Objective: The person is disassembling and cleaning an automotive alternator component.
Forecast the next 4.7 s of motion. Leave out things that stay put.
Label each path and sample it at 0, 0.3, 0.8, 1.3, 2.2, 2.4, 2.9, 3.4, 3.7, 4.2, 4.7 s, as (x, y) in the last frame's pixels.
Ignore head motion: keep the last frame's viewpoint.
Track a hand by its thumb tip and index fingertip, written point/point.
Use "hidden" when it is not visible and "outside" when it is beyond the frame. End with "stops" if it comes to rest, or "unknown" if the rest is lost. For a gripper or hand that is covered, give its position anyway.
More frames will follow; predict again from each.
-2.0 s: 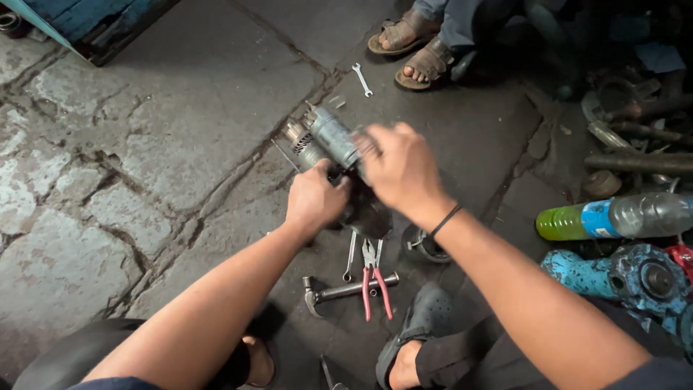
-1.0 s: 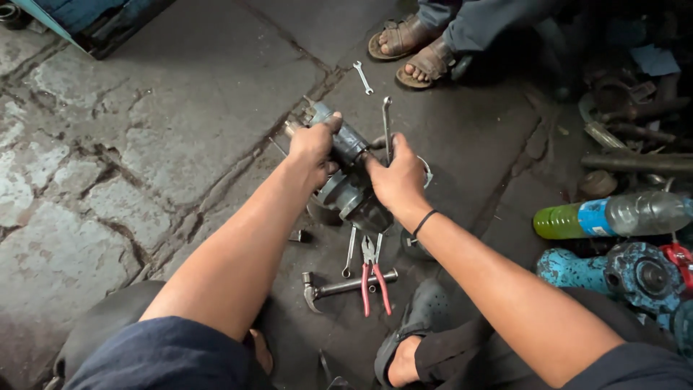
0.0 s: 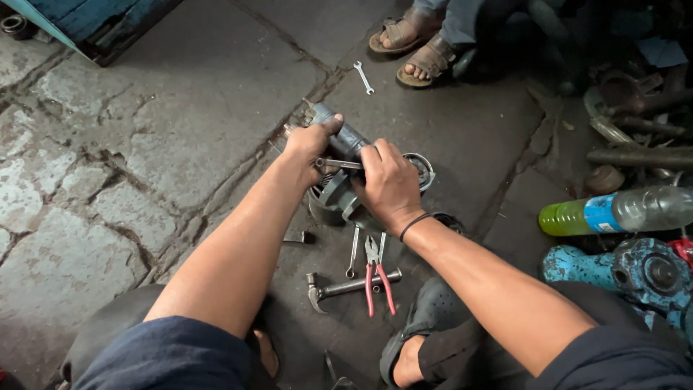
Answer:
long offset ring spanner: (366, 167) (381, 123) (396, 112) (407, 114) (324, 207) (330, 188) (412, 111) (411, 124) (410, 123) (329, 216) (379, 147)
right hand: (356, 175)/(365, 160) (368, 135)/(376, 133) (384, 111)/(384, 126) (402, 101)/(392, 112) (313, 222)/(316, 212) (313, 210)/(319, 201) (420, 86)/(406, 109) (418, 103)/(406, 124) (413, 102)/(401, 120) (313, 243)/(313, 233) (362, 138)/(356, 146)

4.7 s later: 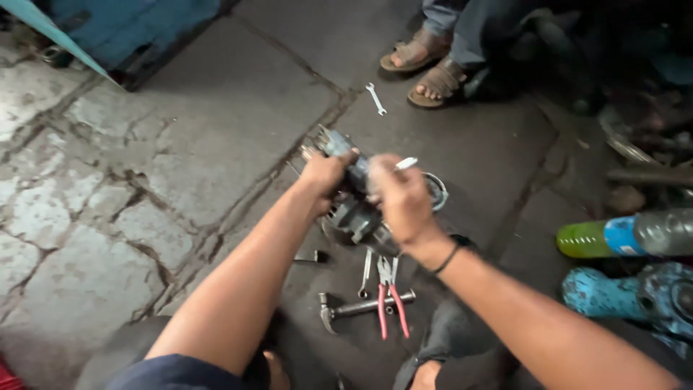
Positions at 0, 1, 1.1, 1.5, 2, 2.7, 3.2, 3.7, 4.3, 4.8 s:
long offset ring spanner: (388, 177) (341, 238) (337, 237) (354, 254) (396, 197) (392, 200) (402, 206) (399, 209) stops
right hand: (371, 168)/(365, 175) (331, 265)/(329, 262) (331, 265)/(325, 264) (339, 277)/(333, 270) (371, 199)/(373, 192) (369, 200)/(372, 194) (369, 205)/(375, 193) (375, 201)/(375, 191) (372, 204)/(377, 193) (376, 201)/(375, 196)

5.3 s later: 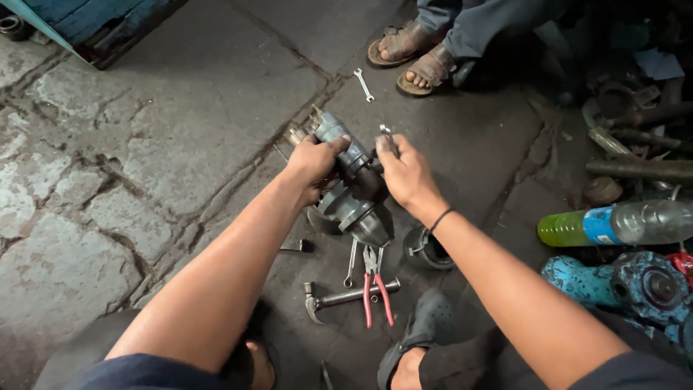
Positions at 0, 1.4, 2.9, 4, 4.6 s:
long offset ring spanner: (391, 152) (373, 157) stops
left hand: (348, 139)/(341, 142) (349, 170)/(331, 179) (349, 167)/(347, 175) (344, 168)/(344, 176) (343, 168)/(342, 176)
right hand: (377, 143)/(384, 144) (356, 131)/(354, 145) (353, 132)/(350, 148) stops

